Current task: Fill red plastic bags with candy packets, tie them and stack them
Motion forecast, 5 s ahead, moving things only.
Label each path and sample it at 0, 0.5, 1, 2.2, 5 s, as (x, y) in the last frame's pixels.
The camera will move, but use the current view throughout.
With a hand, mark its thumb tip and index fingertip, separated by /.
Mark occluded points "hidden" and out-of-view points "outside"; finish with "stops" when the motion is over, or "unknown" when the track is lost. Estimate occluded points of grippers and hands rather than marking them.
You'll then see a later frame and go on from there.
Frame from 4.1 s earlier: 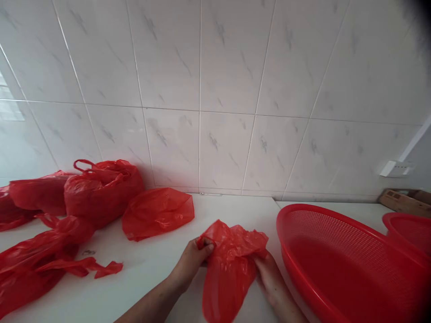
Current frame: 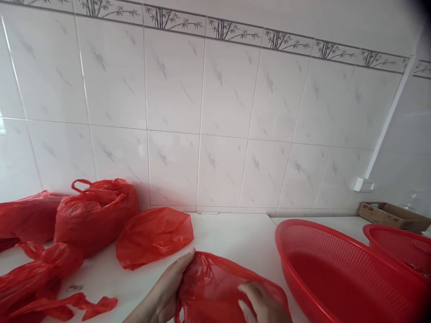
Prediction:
red plastic bag: (226, 292) (226, 282) (233, 279) (244, 311) (243, 304)
red plastic colander basket: (347, 276) (347, 276) (347, 276) (412, 313) (322, 262)
bunch of red candy packets: hidden hidden hidden (348, 307) (361, 296)
left hand: (195, 248)/(197, 261) (214, 289)/(226, 274) (200, 281)/(212, 254) (208, 275)/(209, 265) (203, 275)/(206, 265)

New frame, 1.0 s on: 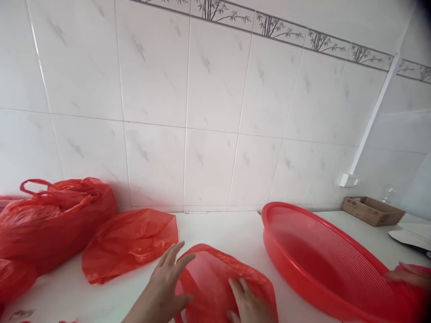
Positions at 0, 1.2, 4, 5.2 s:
red plastic bag: (219, 285) (229, 322) (228, 319) outside
red plastic colander basket: (330, 265) outside (318, 280) (318, 280)
bunch of red candy packets: hidden (338, 310) (352, 301) (221, 305)
left hand: (182, 292)/(196, 260) (191, 285)/(193, 272) (184, 287)/(188, 273) (185, 321)/(183, 293)
right hand: (237, 307)/(233, 274) outside (334, 294)/(323, 278) (243, 312)/(245, 317)

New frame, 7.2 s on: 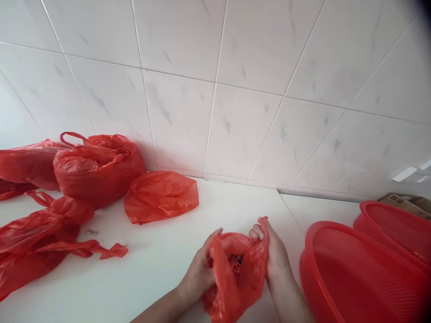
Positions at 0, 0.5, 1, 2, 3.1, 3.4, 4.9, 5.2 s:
red plastic bag: (237, 274) (228, 263) (232, 273) (218, 295) (223, 304) (226, 304) (101, 296) (6, 293)
right hand: (265, 218)/(264, 231) (300, 240)/(271, 224) (257, 230)/(252, 234) (210, 261)/(217, 269) (234, 261)/(226, 249) (234, 262)/(223, 255) unknown

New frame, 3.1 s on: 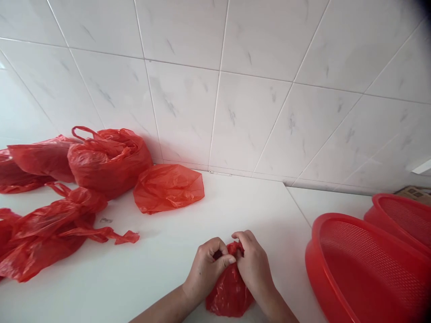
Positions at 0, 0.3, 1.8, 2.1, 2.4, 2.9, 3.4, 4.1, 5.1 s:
red plastic bag: (229, 287) (232, 287) (117, 276) (36, 269) (68, 241) stops
red plastic bag: (168, 188) (168, 188) (168, 188) (168, 188) (166, 190) (205, 218) (205, 222) (227, 224) (230, 239)
left hand: (232, 256)/(223, 262) (227, 260)/(225, 262) (104, 237)/(100, 246) (97, 230)/(96, 227) (169, 216)/(170, 199) (227, 250)/(240, 242) (194, 217)/(194, 209) (210, 231)/(215, 236) (203, 230)/(214, 216)

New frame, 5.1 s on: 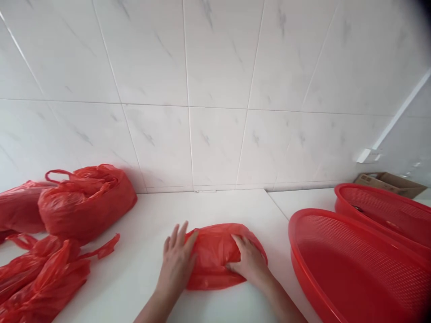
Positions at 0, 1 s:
left hand: (191, 253)/(201, 236) (180, 241)/(181, 241)
right hand: (230, 262)/(233, 235) (238, 245)/(235, 239)

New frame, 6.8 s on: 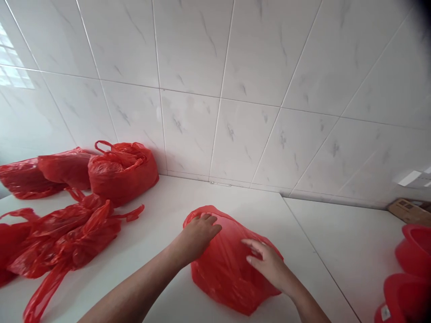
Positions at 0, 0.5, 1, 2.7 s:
red plastic bag: (230, 262) (244, 264) (230, 252) (242, 267)
red plastic colander basket: (407, 303) (407, 303) outside outside
small shiny candy packet: hidden hidden (375, 285) (367, 265)
left hand: (204, 242)/(217, 238) (207, 258)/(213, 270) (204, 254)/(212, 254) (213, 263)/(220, 265)

